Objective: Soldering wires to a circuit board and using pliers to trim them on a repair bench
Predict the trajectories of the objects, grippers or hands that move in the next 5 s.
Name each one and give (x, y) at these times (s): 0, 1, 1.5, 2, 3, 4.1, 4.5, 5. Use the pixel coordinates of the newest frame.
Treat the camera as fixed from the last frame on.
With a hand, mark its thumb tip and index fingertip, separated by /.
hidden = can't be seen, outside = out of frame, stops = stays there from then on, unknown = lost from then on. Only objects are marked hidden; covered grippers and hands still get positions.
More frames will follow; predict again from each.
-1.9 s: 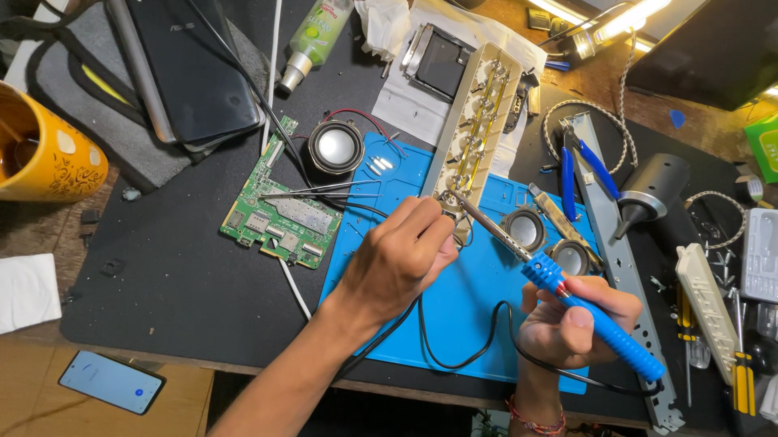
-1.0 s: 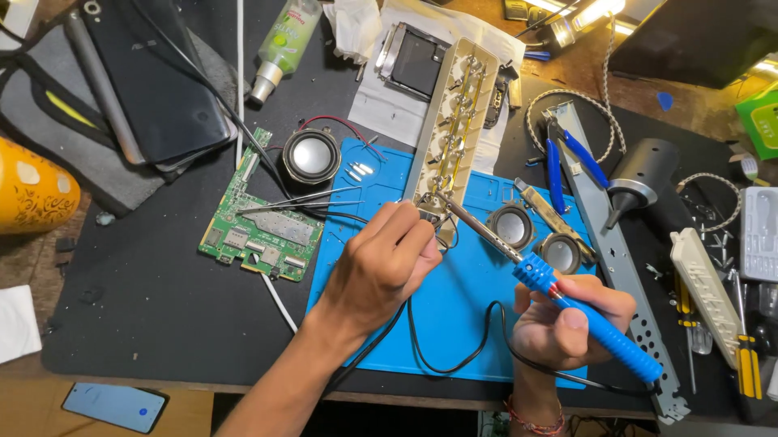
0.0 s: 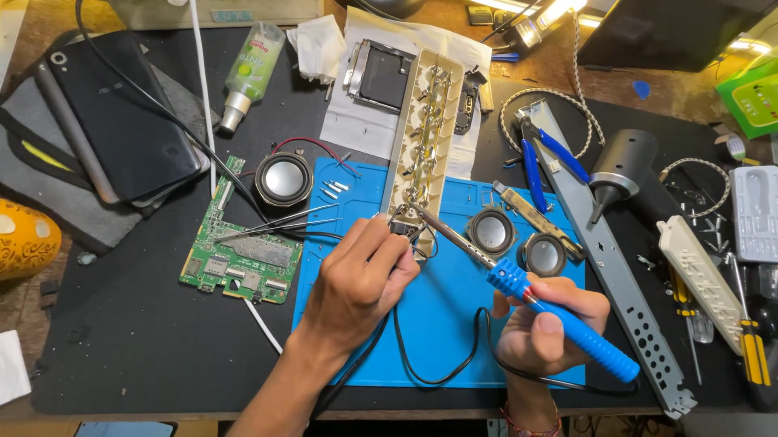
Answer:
blue soldering iron: (515, 284) (514, 284) (516, 287) (513, 287) (513, 283) (533, 301) stops
right hand: (542, 310)/(538, 287) (540, 309)/(536, 288) (542, 312)/(539, 291) (541, 317)/(537, 294) (538, 310)/(523, 291) (575, 328)/(547, 307) stops

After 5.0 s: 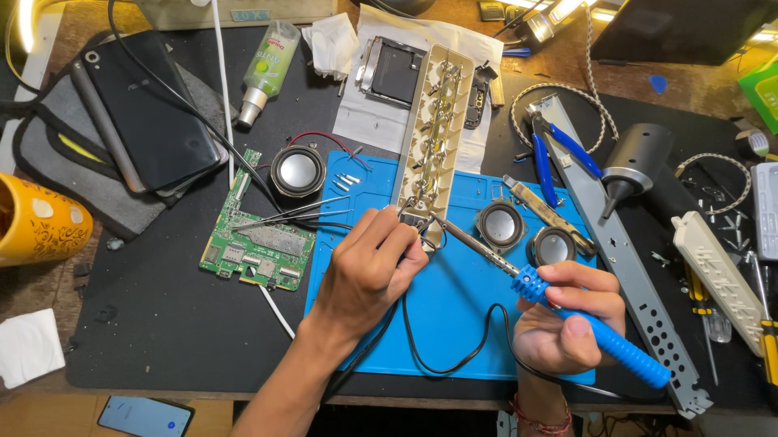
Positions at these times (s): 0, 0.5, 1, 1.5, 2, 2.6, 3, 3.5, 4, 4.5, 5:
blue soldering iron: (537, 290) (550, 292) (544, 290) (542, 292) (544, 292) (554, 299) (565, 312) (565, 315) (563, 322) stops
right hand: (582, 316)/(554, 296) (592, 315)/(565, 295) (586, 316)/(561, 294) (584, 317)/(558, 297) (587, 318)/(561, 297) (604, 328)/(570, 315) (625, 335)/(582, 320) (627, 340)/(584, 323) (623, 352)/(578, 333) (612, 356)/(570, 330) (616, 349)/(578, 330)

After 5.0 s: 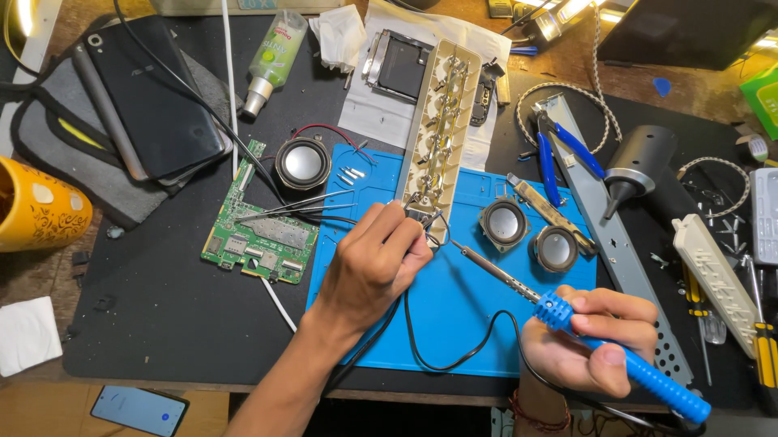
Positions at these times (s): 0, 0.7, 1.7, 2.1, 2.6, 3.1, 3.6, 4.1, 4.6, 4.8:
blue soldering iron: (565, 318) (566, 317) (547, 301) (547, 301) (549, 304) (548, 299) (545, 295) (550, 283) (531, 262) (536, 258)
black power cord with stripped wires: (373, 335) (373, 335) (374, 336) (373, 336) (373, 337) (373, 338) (373, 338) (370, 341) (358, 346) (356, 347)
left hand: (414, 227)/(409, 248) (413, 228)/(407, 249) (411, 228)/(407, 249) (411, 228)/(407, 249) (413, 226)/(405, 250) (411, 228)/(406, 252) (411, 228)/(406, 249) (411, 231)/(405, 252) (406, 230)/(396, 257) (405, 232)/(395, 257)
right hand: (621, 347)/(582, 328) (621, 346)/(582, 324) (595, 330)/(563, 309) (595, 330)/(562, 309) (585, 340)/(567, 333) (587, 326)/(564, 300) (584, 322)/(561, 297) (593, 300)/(566, 281) (578, 263)/(544, 262) (581, 263)/(549, 260)

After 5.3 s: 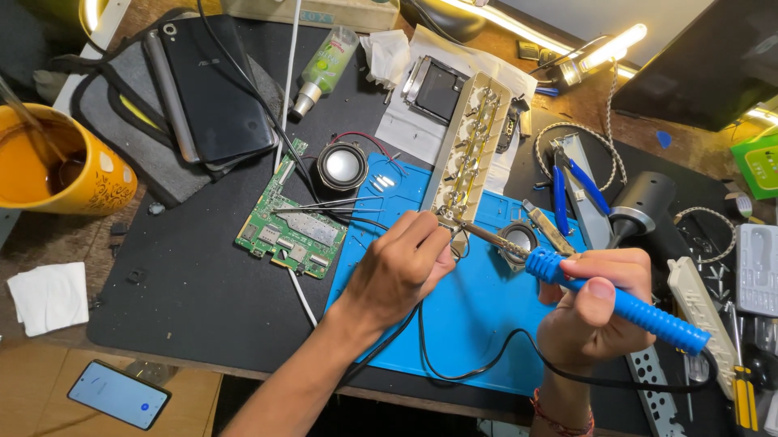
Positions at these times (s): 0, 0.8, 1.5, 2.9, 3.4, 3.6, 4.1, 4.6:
blue soldering iron: (558, 271) (559, 273) (551, 274) (549, 276) (548, 272) (548, 272) (551, 274) (572, 290)
right hand: (600, 276)/(569, 275) (603, 276)/(569, 277) (597, 278)/(561, 274) (592, 281)/(558, 277) (593, 276)/(556, 276) (593, 276)/(556, 276) (598, 275)/(560, 278) (629, 314)/(593, 297)

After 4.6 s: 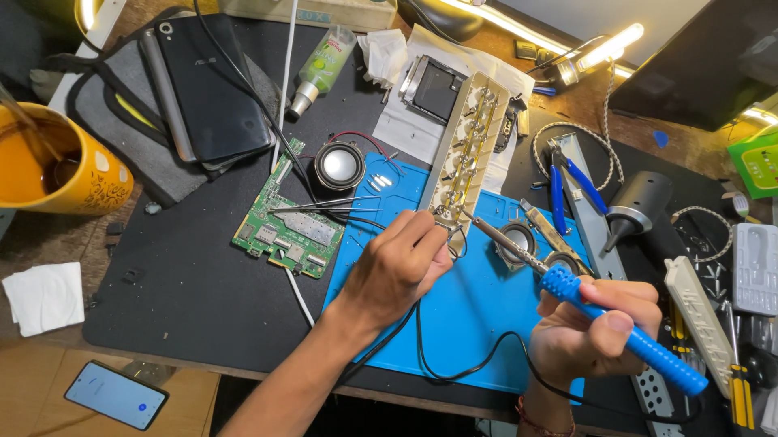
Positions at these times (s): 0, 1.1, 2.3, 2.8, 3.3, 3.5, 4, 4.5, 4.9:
blue soldering iron: (569, 290) (564, 293) (567, 295) (574, 296) (579, 302) (584, 314) (585, 311) stops
black power cord with stripped wires: (383, 340) (387, 336) (386, 338) (389, 344) (394, 344) (394, 345) (403, 343) stops
left hand: (442, 239)/(430, 257) (436, 237)/(429, 257) (441, 240)/(433, 255) (443, 247)/(438, 253) (438, 246)/(432, 251) (440, 246)/(434, 247) (428, 227)/(428, 231) (428, 228)/(436, 227) (432, 226)/(438, 231)
right hand: (625, 314)/(589, 296) (618, 316)/(583, 300) (621, 316)/(587, 299) (631, 321)/(595, 303) (639, 327)/(599, 308) (647, 338)/(605, 318) (646, 337)/(605, 315) (641, 332)/(600, 312) (639, 329)/(598, 310)

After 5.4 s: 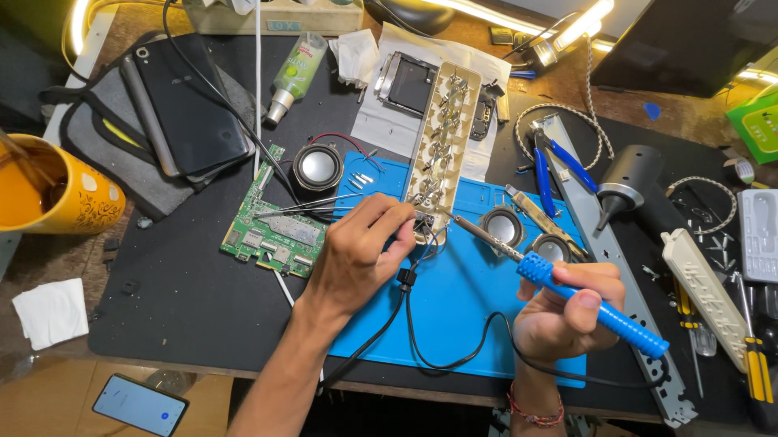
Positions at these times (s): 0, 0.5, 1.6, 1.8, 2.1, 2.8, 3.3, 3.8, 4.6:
blue soldering iron: (545, 276) (538, 272) (542, 270) (544, 270) (551, 271) (558, 274) (569, 276) (574, 282) (583, 283)
black power cord with stripped wires: (379, 331) (378, 331) (380, 334) (381, 333) (381, 334) (385, 331) (397, 330) (407, 332) (425, 331)
left hand: (404, 219)/(412, 214) (398, 217)/(408, 213) (413, 224)/(420, 215) (410, 222)/(419, 215) (409, 221)/(420, 215) (415, 226)/(423, 221) (436, 224)/(439, 231) (434, 224)/(441, 232) (454, 228)/(458, 227)
right hand: (588, 289)/(560, 276) (579, 281)/(553, 271) (583, 277)/(555, 271) (583, 277)/(555, 272) (600, 285)/(566, 275) (608, 288)/(572, 276) (627, 292)/(583, 280) (627, 297)/(584, 284) (611, 313)/(586, 297)

